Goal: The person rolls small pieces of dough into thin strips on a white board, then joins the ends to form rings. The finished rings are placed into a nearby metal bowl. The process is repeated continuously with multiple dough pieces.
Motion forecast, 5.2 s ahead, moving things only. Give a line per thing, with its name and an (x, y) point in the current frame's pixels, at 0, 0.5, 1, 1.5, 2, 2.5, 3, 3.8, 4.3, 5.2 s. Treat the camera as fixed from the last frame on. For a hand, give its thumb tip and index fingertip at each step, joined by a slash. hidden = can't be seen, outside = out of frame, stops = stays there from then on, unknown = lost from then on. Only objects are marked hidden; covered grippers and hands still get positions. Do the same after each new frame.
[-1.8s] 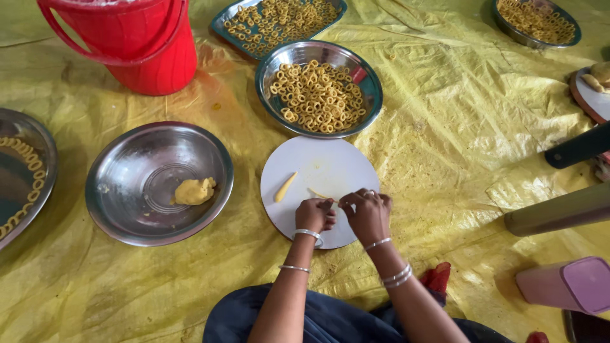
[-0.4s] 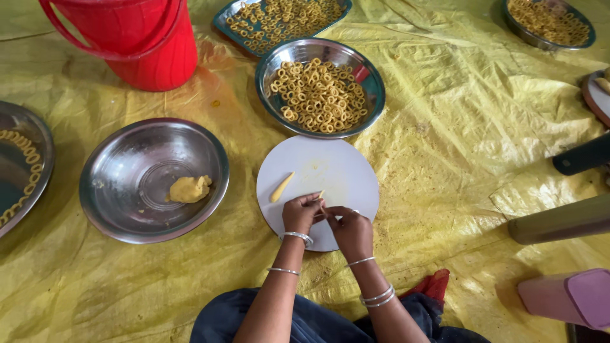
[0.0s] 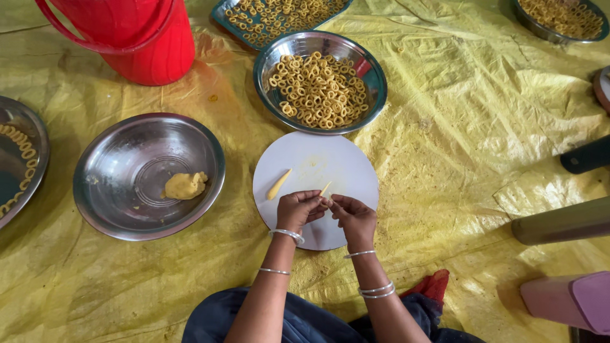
thin dough strip (ring): (325, 191) (325, 199) (324, 207) (327, 213) (322, 214) hidden hidden hidden hidden hidden
yellow dough roll: (277, 185) (277, 185) (277, 185) (277, 185) (277, 185) (277, 185) (291, 182) (299, 200) (306, 210) (325, 202)
left hand: (319, 197)/(320, 193) (320, 195)/(322, 197) (322, 201)/(320, 192) (326, 207)/(322, 193) (325, 212)/(321, 200) (315, 102)/(305, 88) (278, 193)/(284, 178) (353, 203)/(331, 166) (356, 232)/(339, 193) (317, 205)/(307, 192)
right hand: (329, 203)/(334, 200) (331, 204)/(332, 200) (334, 202)/(333, 195) (336, 205)/(333, 204) (339, 206)/(334, 209) (336, 213)/(332, 216) (330, 213)/(329, 199) (361, 194)/(362, 186) (359, 192)/(360, 185) (350, 207)/(352, 195)

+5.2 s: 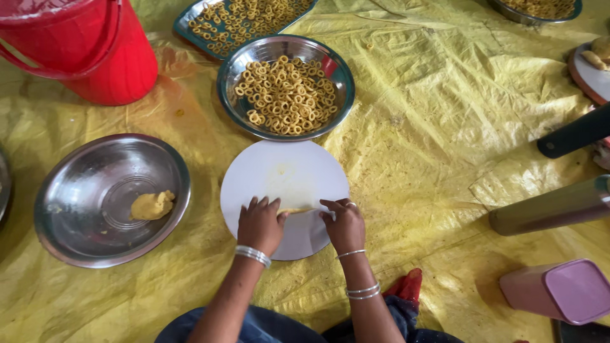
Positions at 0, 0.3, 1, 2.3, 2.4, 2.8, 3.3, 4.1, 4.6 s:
yellow dough roll: (296, 211) (297, 209) (300, 205) (272, 192) (272, 189) (267, 224) (282, 213) (281, 172) (272, 190)
left hand: (287, 215)/(278, 202) (287, 212)/(286, 198) (292, 212)/(297, 211) (259, 227)/(230, 178) stops
right hand: (322, 214)/(323, 202) (319, 210)/(320, 210) (308, 209)/(307, 202) (271, 168)/(298, 138) (267, 161)/(292, 129) (264, 230)/(284, 189) (253, 249)/(270, 209) (277, 187)/(298, 154) (279, 218)/(294, 178)

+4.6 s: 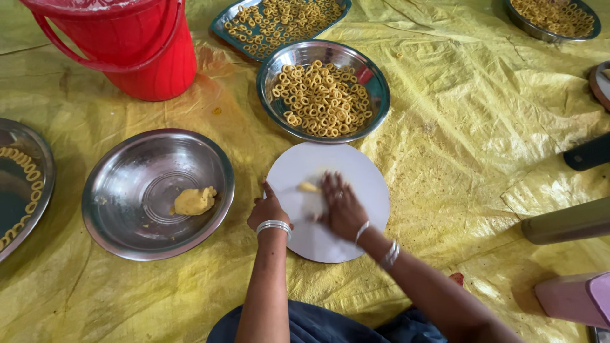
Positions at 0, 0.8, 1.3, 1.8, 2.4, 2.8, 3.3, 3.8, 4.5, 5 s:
yellow dough roll: (311, 188) (309, 208) (326, 225) (334, 217) (344, 207) (350, 201) (347, 198) (334, 188) (340, 184) (345, 181)
left hand: (291, 228)/(258, 179) (302, 216)/(302, 196) (276, 195)/(276, 193) (292, 211)/(276, 178) stops
right hand: (311, 217)/(326, 177) (312, 242)/(325, 202) (308, 266)/(321, 221) (316, 173)/(337, 145) (318, 192)/(341, 166) (349, 181)/(379, 160) (349, 175)/(377, 152) (328, 188)/(356, 158) (340, 171)/(354, 143) (334, 179)/(358, 143)

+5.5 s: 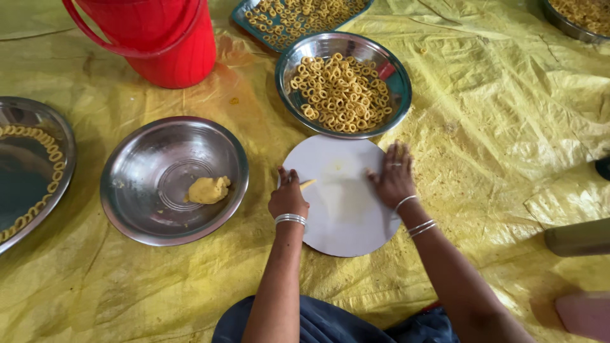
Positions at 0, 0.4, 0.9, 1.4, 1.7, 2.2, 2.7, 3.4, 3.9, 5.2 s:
yellow dough roll: hidden hidden hidden hidden (355, 185) (366, 197) (371, 197) (369, 200) (372, 199) (360, 176)
right hand: (364, 168)/(391, 141) (323, 220)/(336, 181) (314, 242)/(324, 201) (321, 239)/(335, 195) (343, 203)/(359, 164) (395, 167)/(388, 151) (385, 187)/(375, 179) (371, 210)/(366, 175) (385, 183)/(383, 183) (344, 232)/(341, 189)

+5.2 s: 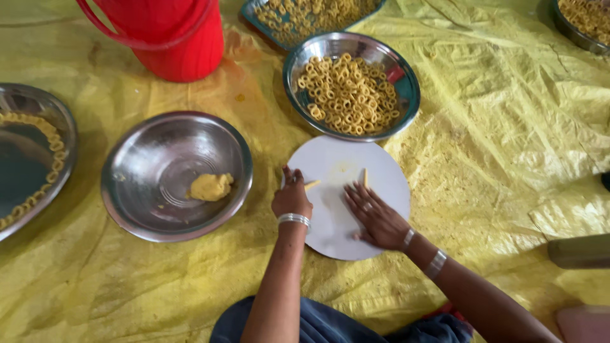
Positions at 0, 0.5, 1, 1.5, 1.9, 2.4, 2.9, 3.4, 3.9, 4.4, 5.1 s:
yellow dough roll: (365, 180) (366, 195) (360, 192) (360, 213) (360, 180) (359, 183) (362, 199) (365, 216) (368, 235) hidden hidden
left hand: (306, 204)/(296, 169) (308, 205)/(295, 169) (306, 205)/(294, 170) (306, 204)/(295, 169) (307, 206)/(296, 170) (307, 206)/(297, 170) (307, 207)/(295, 170) (296, 196)/(290, 173) stops
right hand: (347, 236)/(345, 192) (391, 188)/(374, 181) (368, 187)/(366, 184) (368, 223)/(371, 203) (356, 181)/(375, 149) (355, 190)/(369, 157) (342, 215)/(354, 177) (328, 247)/(336, 206) (325, 267)/(330, 217) (336, 222)/(346, 181) (319, 247)/(328, 204)

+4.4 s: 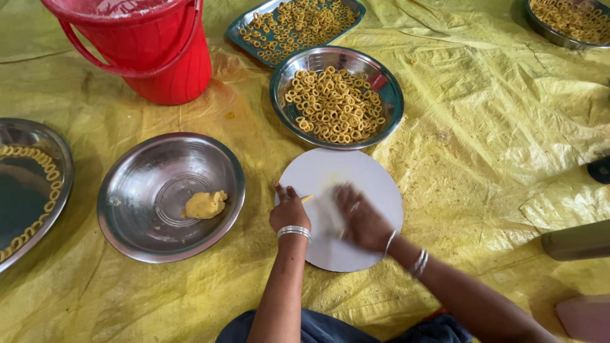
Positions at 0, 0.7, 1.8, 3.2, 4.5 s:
yellow dough roll: hidden hidden hidden (354, 190) (376, 231)
right hand: (333, 231)/(339, 189) (318, 257)/(324, 214) (313, 241)/(325, 199) (356, 176)/(360, 149) (323, 241)/(334, 201)

